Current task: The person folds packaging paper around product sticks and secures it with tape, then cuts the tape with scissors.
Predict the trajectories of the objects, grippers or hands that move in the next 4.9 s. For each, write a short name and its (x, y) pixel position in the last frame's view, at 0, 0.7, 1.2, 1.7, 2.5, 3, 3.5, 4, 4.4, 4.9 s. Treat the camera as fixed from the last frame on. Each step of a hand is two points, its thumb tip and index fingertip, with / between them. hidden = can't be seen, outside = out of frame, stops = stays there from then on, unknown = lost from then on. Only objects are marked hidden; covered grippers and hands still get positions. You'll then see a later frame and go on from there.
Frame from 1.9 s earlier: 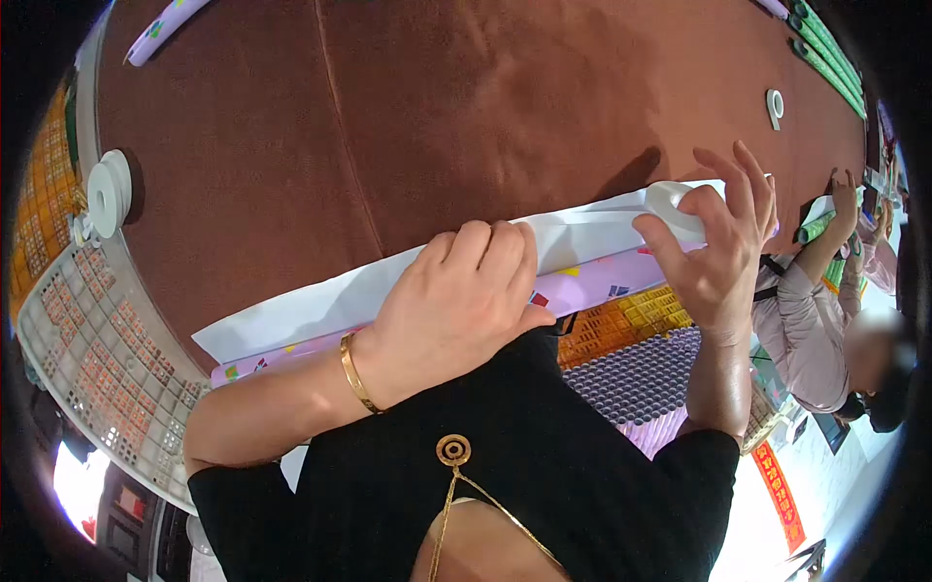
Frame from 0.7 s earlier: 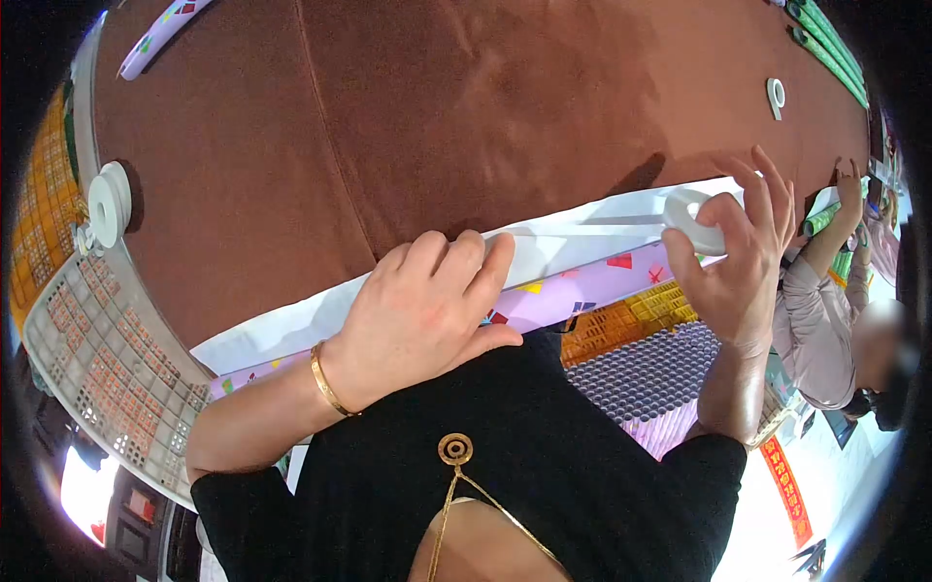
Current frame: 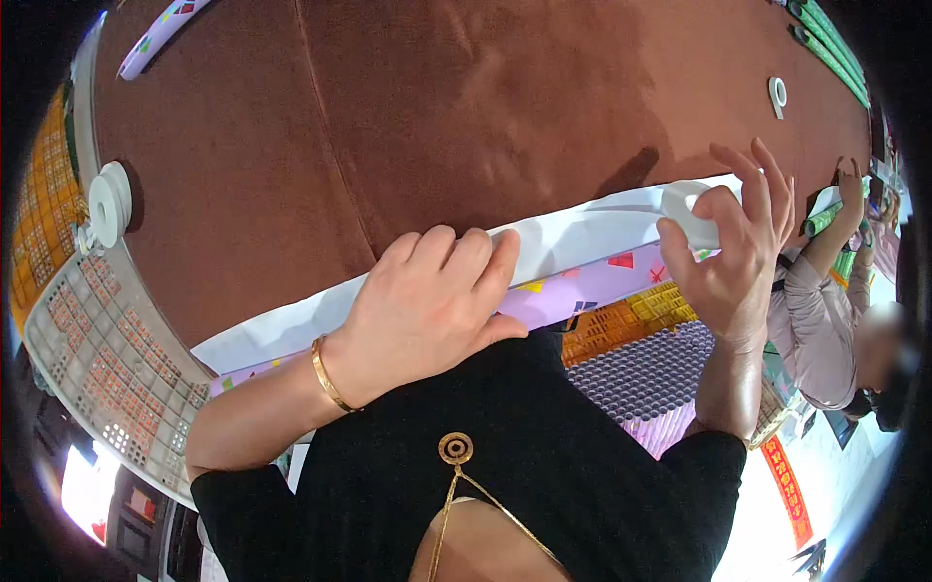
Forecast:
purple patterned wrapping paper roll: (517, 297) (528, 295) (530, 297) (541, 294) (537, 298) (542, 300) (538, 304) (546, 300) (553, 303) (556, 303)
large white tape roll: (695, 214) (686, 209) (676, 215) (714, 203) (729, 201) (725, 198) (707, 206) (741, 213) (753, 206) (748, 195)
left hand: (510, 334)/(511, 238) (524, 310)/(538, 232) (497, 272)/(531, 229) (510, 255)/(572, 217) (508, 258)/(566, 219) (521, 252)/(574, 216) (529, 264)/(580, 226) (552, 242)/(596, 211) (560, 241)/(605, 207) (568, 239)/(605, 210)
right hand: (682, 222)/(705, 220) (680, 218)/(703, 211) (651, 223)/(699, 221) (694, 213)/(719, 201) (706, 192)/(738, 187) (707, 195)/(732, 188) (688, 217)/(719, 212) (734, 217)/(760, 218) (745, 206)/(770, 216) (740, 196)/(768, 203)

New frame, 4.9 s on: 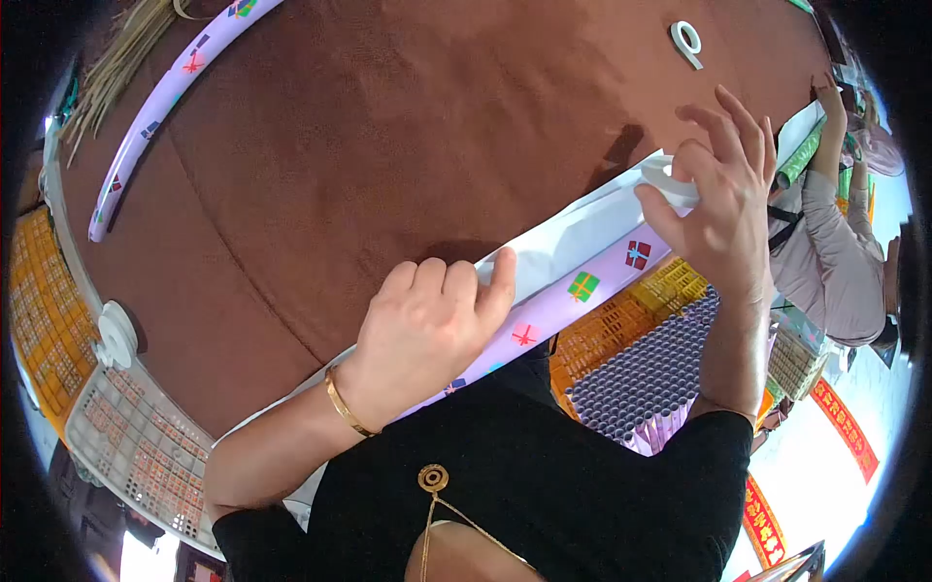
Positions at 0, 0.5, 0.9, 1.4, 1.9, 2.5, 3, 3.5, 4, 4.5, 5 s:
purple patterned wrapping paper roll: (469, 361) (477, 361) (490, 356) (506, 345) (514, 334) (525, 329) (538, 322) (536, 324) (492, 324) (422, 374) (427, 391)
large white tape roll: (671, 180) (666, 182) (669, 181) (679, 176) (710, 143) (706, 143) (706, 145) (703, 148) (708, 162) (687, 238) (666, 207)
teal-handled scissors: hidden hidden hidden hidden hidden hidden hidden hidden (845, 81) (845, 81) (702, 6)
left hand: (471, 296)/(500, 258) (491, 290)/(538, 242) (533, 261)/(570, 214) (539, 248)/(578, 205) (540, 251)/(584, 200) (562, 227)/(595, 193) (565, 227)/(608, 181) (565, 225)/(608, 182) (526, 325)/(582, 273) (507, 365)/(537, 317) (649, 243)/(661, 221)
right hand: (664, 185)/(697, 182) (653, 185)/(678, 170) (655, 186)/(684, 180) (669, 185)/(697, 179) (697, 155)/(721, 146) (691, 152)/(714, 145) (683, 150)/(701, 123) (674, 150)/(695, 120) (672, 154)/(703, 131) (716, 72)/(727, 46) (688, 15)/outside

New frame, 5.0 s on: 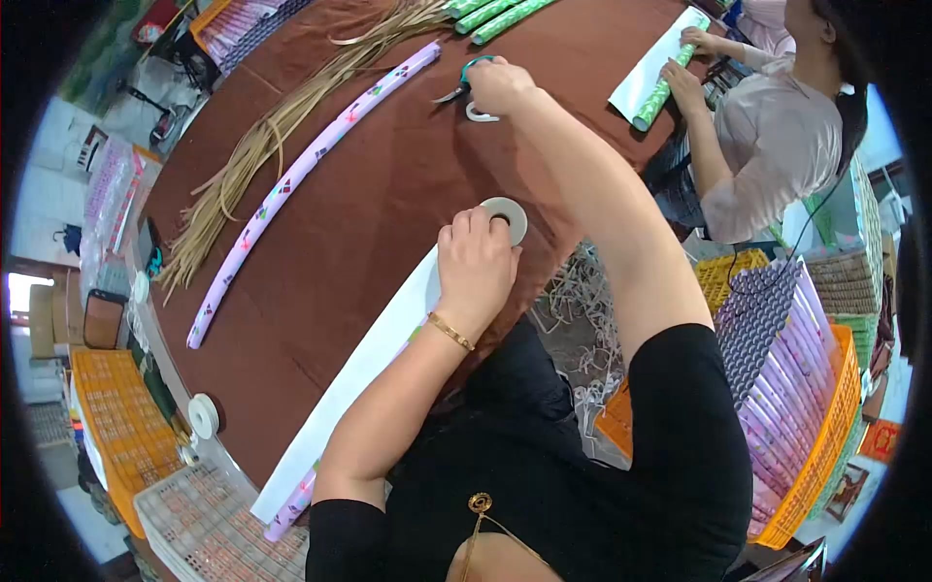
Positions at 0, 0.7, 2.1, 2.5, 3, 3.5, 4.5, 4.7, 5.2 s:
purple patterned wrapping paper roll: (386, 356) (386, 356) (386, 356) (386, 356) (386, 356) (386, 356) (310, 450) (321, 433) (349, 387)
large white tape roll: (501, 223) (483, 184) (468, 174) (470, 176) (459, 166) (410, 168) stops
teal-handled scissors: (466, 86) (486, 96) (514, 240) (506, 237) (506, 232) (525, 129) stops
left hand: (510, 253)/(499, 233) (480, 201)/(478, 195) (459, 175)/(464, 170) (456, 175)/(464, 170) (448, 172)/(458, 169) (413, 178)/(390, 153) (396, 420)/(356, 388) stops
right hand: (477, 94)/(472, 79) (509, 103)/(510, 90) (522, 274)/(553, 241) (511, 270)/(552, 245) (513, 263)/(546, 241) (496, 194)/(483, 167) (397, 391)/(387, 329) (420, 356)/(412, 301) (484, 266)/(483, 225)

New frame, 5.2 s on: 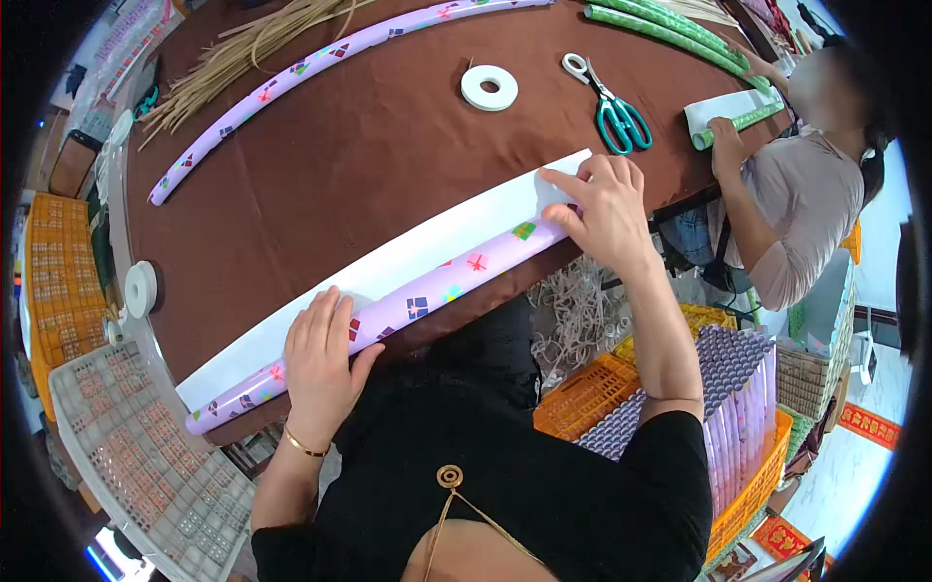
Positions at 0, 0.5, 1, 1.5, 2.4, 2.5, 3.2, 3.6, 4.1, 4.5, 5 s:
purple patterned wrapping paper roll: (408, 294) (374, 309) (346, 327) (327, 334) (320, 339) (319, 340) (346, 325) (342, 329) (295, 332) (291, 328) (326, 299)
teal-handled scissors: (612, 108) (612, 108) (612, 108) (612, 108) (612, 108) (612, 108) (604, 105) (631, 107) (641, 61) (376, 248) (354, 319)
left hand: (372, 348)/(345, 299) (379, 348)/(349, 299) (345, 369)/(292, 318) (286, 388)/(235, 353) (239, 399)/(199, 378) (236, 399)/(196, 379) (246, 408)/(217, 384) (244, 409)/(220, 390) (280, 385)/(245, 366) (245, 344)/(219, 327) (255, 318)/(252, 300)
right hand: (543, 214)/(552, 173) (597, 166)/(598, 148) (567, 176)/(561, 162) (572, 172)/(567, 159) (578, 168)/(574, 154) (578, 168)/(574, 153) (598, 121)/(603, 109) (629, 112)/(650, 114) (628, 76)/(640, 76) (353, 296)/(356, 265) (331, 364)/(346, 335)

